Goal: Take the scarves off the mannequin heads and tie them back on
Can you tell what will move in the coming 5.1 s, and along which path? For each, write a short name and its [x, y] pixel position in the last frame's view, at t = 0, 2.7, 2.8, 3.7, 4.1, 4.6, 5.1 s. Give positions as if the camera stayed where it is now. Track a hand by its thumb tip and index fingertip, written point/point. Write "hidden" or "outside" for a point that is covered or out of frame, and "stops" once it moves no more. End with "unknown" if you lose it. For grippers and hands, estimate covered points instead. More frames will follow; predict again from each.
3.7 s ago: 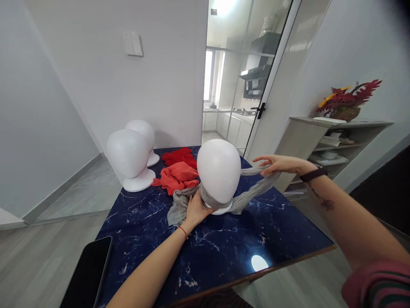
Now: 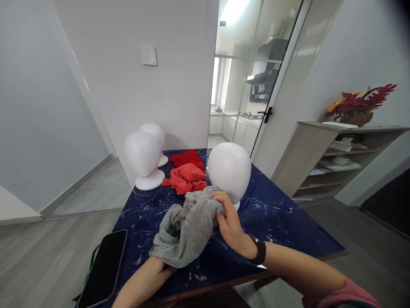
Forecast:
gray scarf: [190, 228] [201, 198] [195, 196] [192, 203] stops
left hand: [173, 247]/[175, 237] [198, 206]/[198, 195] unknown
right hand: [216, 207]/[210, 201] [167, 206]/[175, 185] [188, 199]/[190, 186] [223, 185]/[221, 189] [220, 188]/[220, 190] stops

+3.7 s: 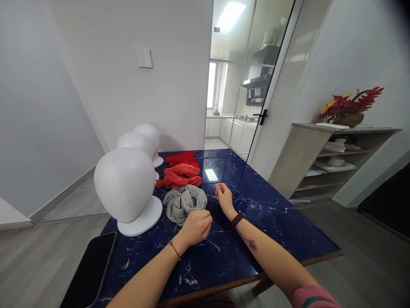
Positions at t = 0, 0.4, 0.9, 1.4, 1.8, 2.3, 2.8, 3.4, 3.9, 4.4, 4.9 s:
left hand: [208, 220]/[209, 225] [213, 232]/[214, 237] [206, 228]/[208, 234] stops

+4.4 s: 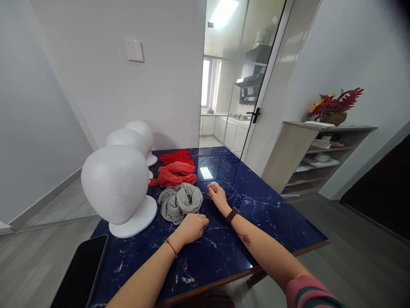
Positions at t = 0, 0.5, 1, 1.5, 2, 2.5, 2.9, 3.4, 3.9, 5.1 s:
gray scarf: [180, 202] [180, 202] [180, 202] [180, 202] [180, 202] [180, 202] [180, 202] [184, 199] [191, 203] [225, 186]
left hand: [202, 226]/[204, 231] [202, 226]/[204, 231] [202, 226]/[204, 231] [202, 226]/[204, 231] [202, 226]/[204, 231] [202, 226]/[204, 231] [199, 216]/[202, 222] [181, 195]/[169, 190] [193, 202]/[192, 191] [140, 213]/[119, 204]
right hand: [209, 188]/[207, 188] [209, 188]/[207, 189] [209, 188]/[207, 188] [209, 188]/[207, 188] [209, 188]/[208, 188] [209, 188]/[207, 188] [208, 188]/[208, 189] [199, 193]/[202, 183] [192, 212]/[190, 191] [205, 208]/[200, 193]

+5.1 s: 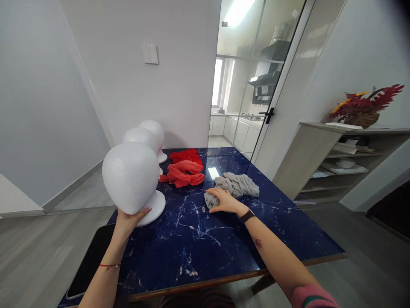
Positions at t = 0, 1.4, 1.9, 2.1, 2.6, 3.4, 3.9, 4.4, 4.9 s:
gray scarf: [232, 187] [240, 184] [237, 188] [237, 189] [236, 188] [233, 200] [227, 204] [190, 224] [202, 215]
white foam mannequin head: [132, 181] [194, 172] stops
left hand: [150, 205]/[132, 195] [201, 198]/[185, 182] [199, 195]/[184, 180] [199, 194]/[183, 179] [199, 196]/[185, 182] [218, 225]/[221, 219] [199, 212]/[198, 214] [150, 211]/[148, 209] [150, 217]/[155, 213]
right hand: [211, 207]/[206, 191] [235, 175]/[228, 178] [228, 177]/[219, 182] [227, 177]/[219, 184] [224, 179]/[217, 186] [210, 241]/[199, 226] [202, 247]/[197, 228] [193, 225]/[192, 222] [262, 193]/[257, 190]

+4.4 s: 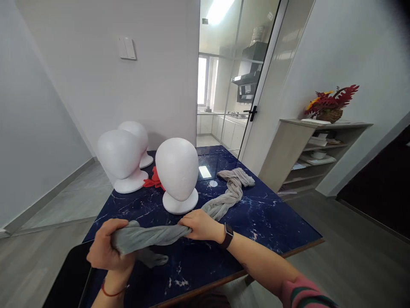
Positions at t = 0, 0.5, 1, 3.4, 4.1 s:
gray scarf: [176, 232] [190, 220] [192, 232] [189, 161] [166, 125]
left hand: [129, 225]/[127, 223] [132, 230]/[138, 224] [153, 248]/[157, 222] [104, 189]/[95, 196] [130, 197]/[140, 185]
right hand: [182, 232]/[180, 228] [249, 191]/[244, 188] [221, 233]/[214, 207] [254, 150]/[252, 170] [171, 114]/[177, 122]

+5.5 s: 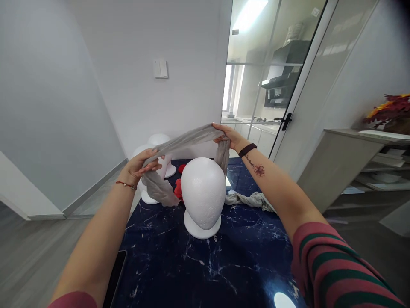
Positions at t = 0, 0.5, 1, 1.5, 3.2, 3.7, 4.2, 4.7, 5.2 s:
gray scarf: [194, 137] [206, 149] [241, 212] [239, 238] [203, 281] [189, 280] [173, 263] [173, 266] [227, 283]
left hand: [159, 150]/[163, 157] [157, 167]/[162, 160] [180, 207]/[182, 202] [189, 228]/[195, 224] [205, 241]/[202, 229] unknown
right hand: [211, 124]/[216, 131] [241, 146]/[242, 147] [241, 197]/[242, 196] [222, 230]/[220, 231] outside/[185, 302] [179, 239]/[169, 247] [175, 226]/[161, 235] [179, 231]/[168, 239] outside

